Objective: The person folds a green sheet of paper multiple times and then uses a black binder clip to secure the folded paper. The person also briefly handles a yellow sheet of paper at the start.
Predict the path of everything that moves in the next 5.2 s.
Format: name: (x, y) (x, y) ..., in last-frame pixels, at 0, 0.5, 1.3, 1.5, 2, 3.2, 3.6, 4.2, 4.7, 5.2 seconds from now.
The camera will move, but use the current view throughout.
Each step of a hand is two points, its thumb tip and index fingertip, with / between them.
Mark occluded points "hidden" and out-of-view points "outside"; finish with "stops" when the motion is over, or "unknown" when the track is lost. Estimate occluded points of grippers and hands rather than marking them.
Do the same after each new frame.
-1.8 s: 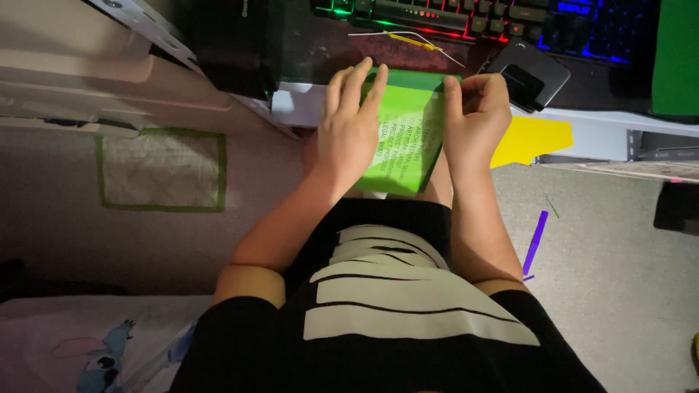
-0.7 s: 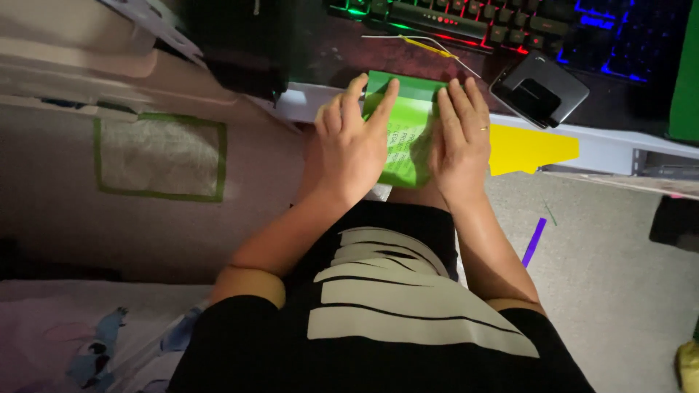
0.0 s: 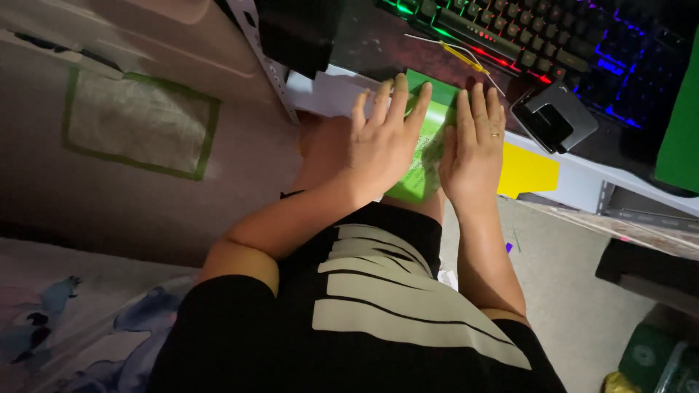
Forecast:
green printed paper with dark green folded edge: (426, 140) (425, 153) (429, 149) (437, 138) (440, 124) (441, 168) (443, 174) (446, 187) (421, 204) (412, 198)
left hand: (408, 115)/(428, 86) (424, 117)/(443, 90) (430, 120)/(442, 83) (425, 114)/(433, 77) (410, 110)/(411, 68) (428, 128)/(430, 116) (457, 165)/(440, 154) (450, 177)/(460, 170) (435, 170)/(428, 180) (430, 155)/(406, 171)
right hand: (455, 126)/(462, 94) (445, 120)/(450, 89) (451, 112)/(458, 85) (471, 116)/(479, 92) (481, 124)/(511, 102) (511, 153)/(506, 158) (476, 160)/(479, 148) (474, 167)/(472, 163) (459, 187)/(457, 191) (467, 182)/(469, 191)

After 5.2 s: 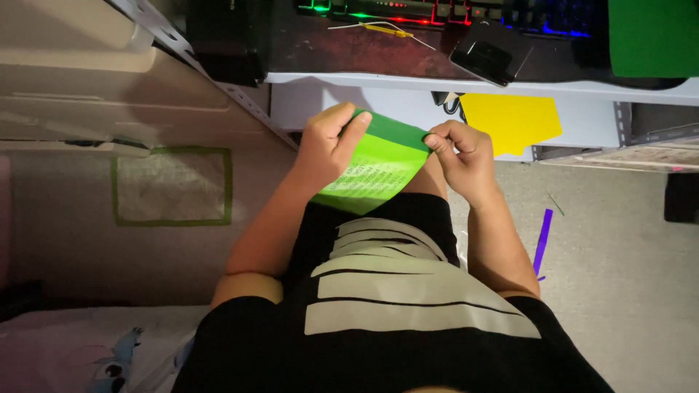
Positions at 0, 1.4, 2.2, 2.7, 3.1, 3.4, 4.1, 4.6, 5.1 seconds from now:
green printed paper with dark green folded edge: (371, 164) (365, 143) (365, 146) (367, 152) (366, 161) (358, 171) (373, 160) (372, 161) (367, 173)
left hand: (364, 116)/(352, 138) (335, 132)/(323, 103) (333, 132)/(329, 111) (347, 134)/(344, 125) (361, 142)/(359, 138) (360, 147)/(359, 144) (370, 142)/(361, 140) (371, 142)/(356, 140) (359, 138)/(350, 125)
right hand: (423, 135)/(429, 144) (424, 121)/(424, 120) (423, 120)/(422, 116) (416, 128)/(414, 112) (398, 143)/(402, 118) (399, 144)/(395, 131) (408, 144)/(403, 138) (405, 143)/(398, 137) (404, 146)/(400, 153)

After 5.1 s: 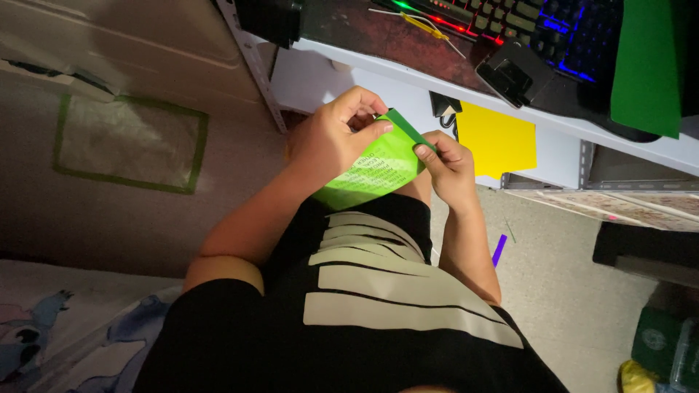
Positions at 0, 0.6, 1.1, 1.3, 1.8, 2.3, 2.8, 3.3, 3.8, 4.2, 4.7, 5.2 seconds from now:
green printed paper with dark green folded edge: (380, 164) (374, 163) (377, 157) (385, 147) (412, 147) (389, 148) (408, 146) (391, 160) (380, 161) (373, 165) (370, 170) (362, 158)
left hand: (385, 126)/(380, 112) (382, 124)/(378, 111) (385, 136)/(385, 115) (391, 136)/(391, 129) (411, 147)/(406, 143) (407, 146)/(408, 134) (405, 146)/(408, 137) (390, 140)/(409, 133) (397, 148)/(388, 132) (391, 135)/(381, 138) (388, 143)/(388, 111) (370, 110)/(374, 117)
right hand: (417, 146)/(412, 152) (418, 146)/(409, 155) (407, 145)/(402, 146) (416, 144)/(409, 143) (416, 148)/(409, 145) (421, 148)/(414, 146) (426, 148)/(422, 140) (427, 151)/(415, 148) (413, 150)/(407, 144) (402, 154)/(399, 146) (399, 157)/(401, 152) (401, 142)/(403, 147)

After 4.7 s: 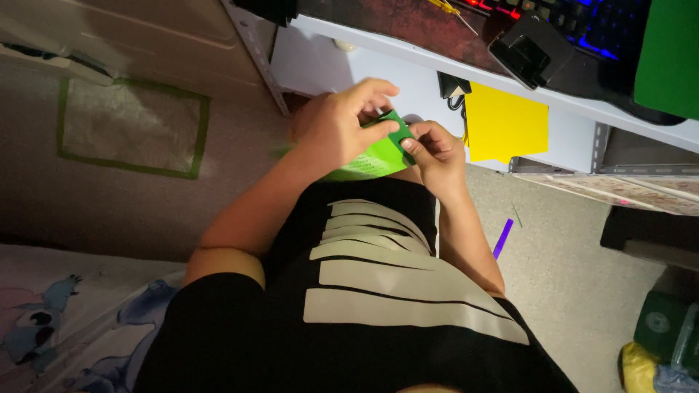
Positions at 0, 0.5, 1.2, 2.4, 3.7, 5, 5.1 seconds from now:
green printed paper with dark green folded edge: (374, 156) (366, 144) (315, 119) (366, 191) (353, 211) (345, 205) (346, 204)
black hole punch: (529, 51) (529, 51) (529, 51) (417, 159) (413, 185) (415, 175) (417, 176)
left hand: (394, 128)/(393, 94) (374, 93)/(379, 101) (282, 62)/(289, 62) (392, 166)/(395, 108) (400, 155)/(407, 133) (382, 182)/(398, 134) (382, 180)/(398, 132)
right hand: (405, 143)/(407, 137) (407, 127)/(409, 132) (467, 119)/(457, 123) (428, 187)/(434, 131) (409, 191)/(411, 170) (413, 170)/(415, 157) (416, 168)/(416, 158)

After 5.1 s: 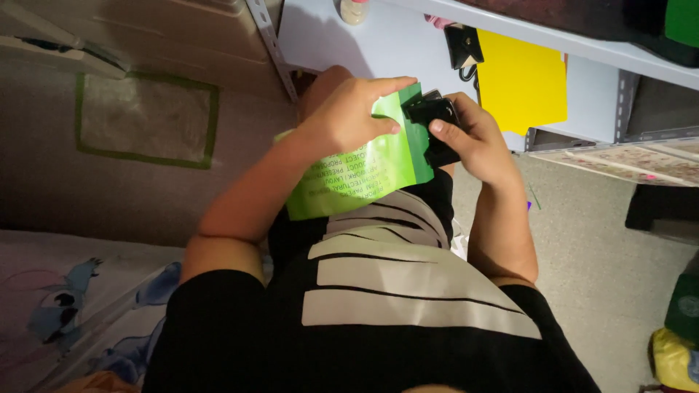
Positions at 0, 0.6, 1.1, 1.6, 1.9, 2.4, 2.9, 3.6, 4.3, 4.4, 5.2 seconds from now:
green printed paper with dark green folded edge: (360, 164) (374, 140) (437, 104) (426, 124) (421, 122) (410, 126) (415, 122) (412, 122) (405, 127) (407, 122) (417, 118)
black hole punch: (434, 127) (441, 81) (456, 39) (443, 47) (436, 51) (436, 62) (451, 44) (422, 56) (432, 61) (443, 54) (449, 45)
left hand: (397, 132)/(412, 80) (398, 92)/(402, 38) (424, 77)/outside (433, 77)/(442, 22) (417, 77)/(440, 27) (448, 53)/(461, 32) (407, 40)/outside (426, 59)/(432, 7) (434, 55)/(455, 30) (417, 30)/outside (397, 30)/(412, 3)
right hand: (433, 123)/(432, 113) (457, 103)/(453, 69) (487, 69)/(515, 23) (489, 67)/(490, 88) (487, 74)/(482, 94) (478, 77)/(474, 100) (493, 69)/(489, 85) (469, 87)/(468, 107) (471, 86)/(470, 112) (476, 83)/(476, 104) (487, 84)/(488, 102)

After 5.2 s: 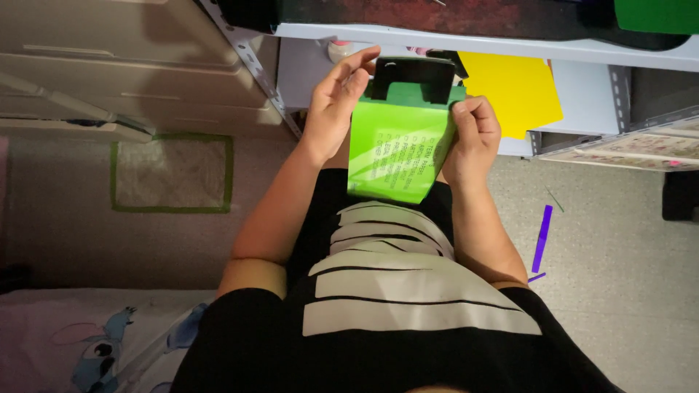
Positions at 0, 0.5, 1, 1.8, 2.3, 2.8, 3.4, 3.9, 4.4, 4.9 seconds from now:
green printed paper with dark green folded edge: (400, 144) (394, 150) (386, 150) (385, 154) (388, 156) (391, 158) stops
black hole punch: (413, 80) (399, 95) (404, 97) (402, 98) (406, 101) (411, 106) (412, 101) (404, 93) (412, 98) (419, 96)
left hand: (363, 75)/(375, 51) (395, 81)/(402, 67) (405, 78)/(405, 81) (421, 82)/(377, 91) (427, 81)/(380, 95) (431, 88)/(387, 100) (443, 79)/(392, 98) (435, 66)/(375, 78) (442, 78)/(386, 92) (443, 86)/(409, 70)
right hand: (458, 106)/(462, 121) (444, 109)/(446, 125) (417, 127)/(413, 114) (413, 127)/(409, 115) (419, 131)/(416, 116) (421, 131)/(418, 122) (425, 128)/(422, 116) (421, 134)/(415, 121) (421, 133)/(417, 123) (424, 133)/(421, 124)

